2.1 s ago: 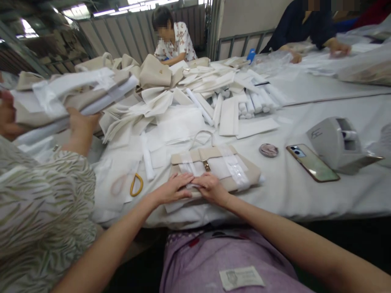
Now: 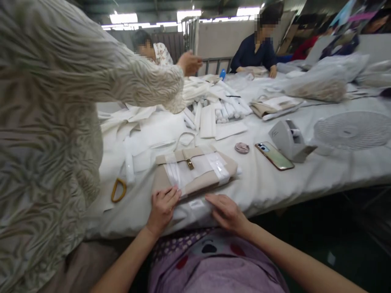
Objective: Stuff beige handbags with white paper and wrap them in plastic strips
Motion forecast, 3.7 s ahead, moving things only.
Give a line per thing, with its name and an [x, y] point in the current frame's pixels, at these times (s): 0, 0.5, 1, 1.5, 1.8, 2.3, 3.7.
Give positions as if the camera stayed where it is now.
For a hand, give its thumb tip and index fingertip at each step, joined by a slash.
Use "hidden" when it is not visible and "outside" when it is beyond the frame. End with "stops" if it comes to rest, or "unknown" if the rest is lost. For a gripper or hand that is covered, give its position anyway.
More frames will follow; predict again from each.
clear plastic strip: [175, 181] [176, 179] [176, 179] [176, 190] [175, 183] [175, 175] [177, 168]
left hand: [177, 199]/[182, 191] [174, 201]/[182, 191] [173, 198]/[181, 189] [172, 198]/[180, 189] [174, 199]/[180, 190] [176, 192]/[181, 189] [184, 191]/[182, 181]
right hand: [215, 208]/[204, 198] [204, 208]/[196, 205] [193, 203]/[185, 208] [182, 214]/[177, 222] [181, 202]/[176, 206] [184, 188]/[177, 191] [180, 175]/[183, 181]

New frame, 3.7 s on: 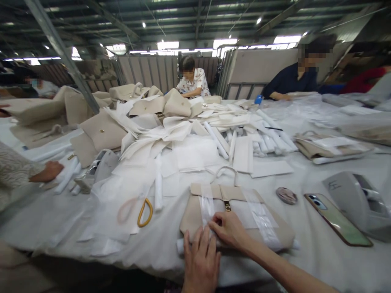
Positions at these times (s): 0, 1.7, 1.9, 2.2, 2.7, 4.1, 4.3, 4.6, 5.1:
beige handbag with gold clasp: [233, 218] [224, 214] [224, 214] [224, 214] [228, 221] stops
clear plastic strip: [208, 210] hidden hidden hidden [209, 211] [209, 220] [209, 212] [209, 210] [208, 206]
piece of clear tape: hidden hidden outside outside hidden [205, 208] [209, 201] hidden hidden
right hand: [210, 221]/[213, 228] outside outside outside unknown

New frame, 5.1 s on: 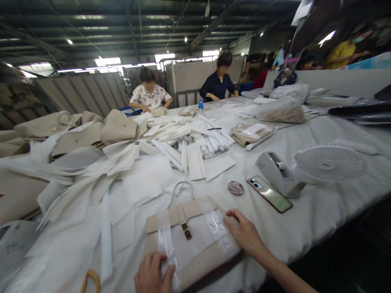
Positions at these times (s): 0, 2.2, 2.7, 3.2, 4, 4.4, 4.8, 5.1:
beige handbag with gold clasp: [191, 243] [189, 232] [189, 234] [190, 236] [188, 243] stops
clear plastic strip: [166, 244] [166, 244] [166, 244] [166, 244] [162, 254] [162, 253] [159, 254] [158, 254]
folded white paper pad: [220, 167] [220, 167] [218, 167] [215, 181] [206, 217] [206, 221] [201, 228] [194, 231]
left hand: [164, 257]/[163, 256] [151, 234]/[155, 238] unknown

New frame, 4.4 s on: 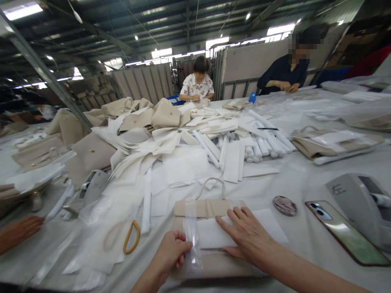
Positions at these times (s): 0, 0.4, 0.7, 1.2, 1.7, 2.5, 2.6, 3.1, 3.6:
clear plastic strip: [192, 238] [190, 238] [189, 237] [191, 234] [197, 227] [207, 217] stops
folded white paper pad: [239, 229] [231, 232] [222, 232] [211, 226] [218, 226] [217, 231] [218, 230] [219, 236] [219, 235]
left hand: [190, 241]/[187, 240] [195, 239]/[192, 244] [192, 239]/[191, 245] [192, 239]/[190, 246] [209, 225]/[204, 218] [225, 217]/[218, 225] [227, 217]/[218, 225] [235, 229]/[225, 231] [237, 223]/[234, 230]
right hand: [223, 246]/[217, 218] [220, 247]/[214, 218] [212, 245]/[208, 219] [200, 244]/[198, 217] [256, 214]/[250, 212] [251, 233]/[250, 233] [249, 234]/[252, 235] [253, 234]/[256, 236] [251, 231]/[253, 237]

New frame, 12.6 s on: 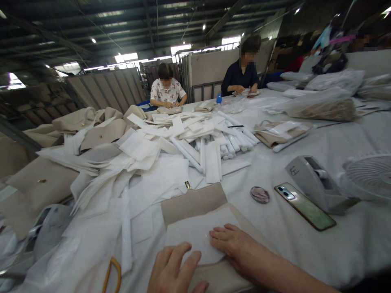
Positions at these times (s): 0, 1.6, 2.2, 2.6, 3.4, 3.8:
beige handbag with open flap: [205, 232] [205, 232] [205, 232] [205, 232] [205, 216] [203, 220]
white paper sheet: [200, 238] [205, 244] [203, 248] [202, 246] [215, 230] [216, 233]
left hand: [195, 270]/[202, 249] [210, 281]/[215, 267] [215, 281]/[217, 262] [205, 254]/[208, 260] [199, 247]/[195, 226] [206, 251]/[196, 228]
right hand: [227, 251]/[210, 248] [227, 257]/[233, 265] [225, 263]/[227, 271] [223, 261]/[226, 265] [203, 176]/[199, 175] [189, 162]/[192, 160]

